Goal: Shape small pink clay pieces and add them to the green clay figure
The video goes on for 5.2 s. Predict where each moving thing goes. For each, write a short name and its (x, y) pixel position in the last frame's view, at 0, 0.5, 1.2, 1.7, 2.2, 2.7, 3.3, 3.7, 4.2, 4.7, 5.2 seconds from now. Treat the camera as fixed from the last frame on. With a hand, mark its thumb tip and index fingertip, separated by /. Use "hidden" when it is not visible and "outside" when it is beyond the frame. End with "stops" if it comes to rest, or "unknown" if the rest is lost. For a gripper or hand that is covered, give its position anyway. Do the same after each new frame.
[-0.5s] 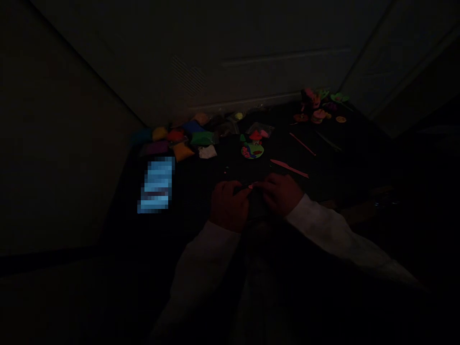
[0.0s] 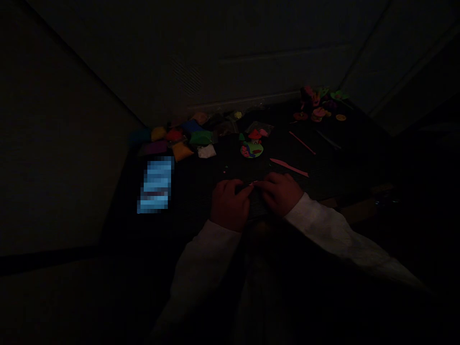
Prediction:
small pink clay piece: (252, 185) (251, 185) (252, 183) (252, 184) (254, 183) (254, 183) (254, 183) (253, 184) (254, 181) (260, 195) (261, 199)
left hand: (246, 196)/(253, 185) (244, 197)/(252, 186) (245, 197)/(253, 185) (246, 197)/(254, 186) (249, 197)/(255, 186) (249, 196)/(255, 185) (247, 193)/(250, 186) (242, 192)/(244, 187) (248, 191)/(249, 186) (255, 206)/(259, 198) (257, 206)/(260, 201)
right hand: (263, 192)/(254, 184) (264, 191)/(254, 183) (265, 191)/(255, 184) (265, 191)/(255, 184) (266, 189)/(257, 181) (264, 186)/(257, 180) (261, 183)/(257, 177) (255, 186)/(256, 183) (259, 188)/(257, 184) (266, 204)/(263, 198) (264, 205)/(261, 197)

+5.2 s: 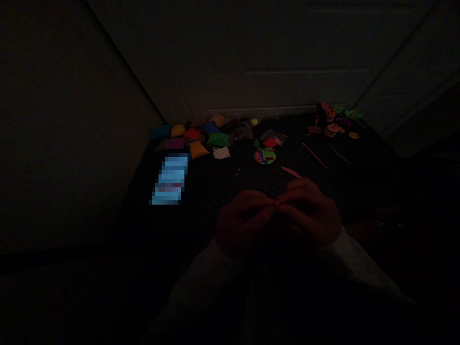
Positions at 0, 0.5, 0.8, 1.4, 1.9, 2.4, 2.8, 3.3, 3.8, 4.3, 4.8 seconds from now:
small pink clay piece: (277, 203) (273, 200) (272, 199) (270, 197) (270, 200) (269, 198) (271, 200) (268, 195) (268, 199) (262, 165) (259, 162)
left hand: (272, 210)/(275, 205) (269, 207)/(270, 203) (269, 206)/(268, 200) (265, 206)/(265, 200) (266, 206)/(263, 199) (264, 205)/(265, 197) (267, 207)/(267, 199) (271, 200)/(268, 195) (270, 202)/(266, 199) (262, 166)/(259, 165) (260, 165)/(258, 163)
right hand: (280, 210)/(278, 201) (279, 210)/(274, 201) (280, 207)/(272, 198) (279, 210)/(269, 197) (281, 211)/(268, 196) (277, 210)/(268, 191) (284, 204)/(279, 192) (316, 161)/(316, 156) (313, 158)/(311, 155) (302, 157)/(299, 152) (283, 161)/(277, 157)

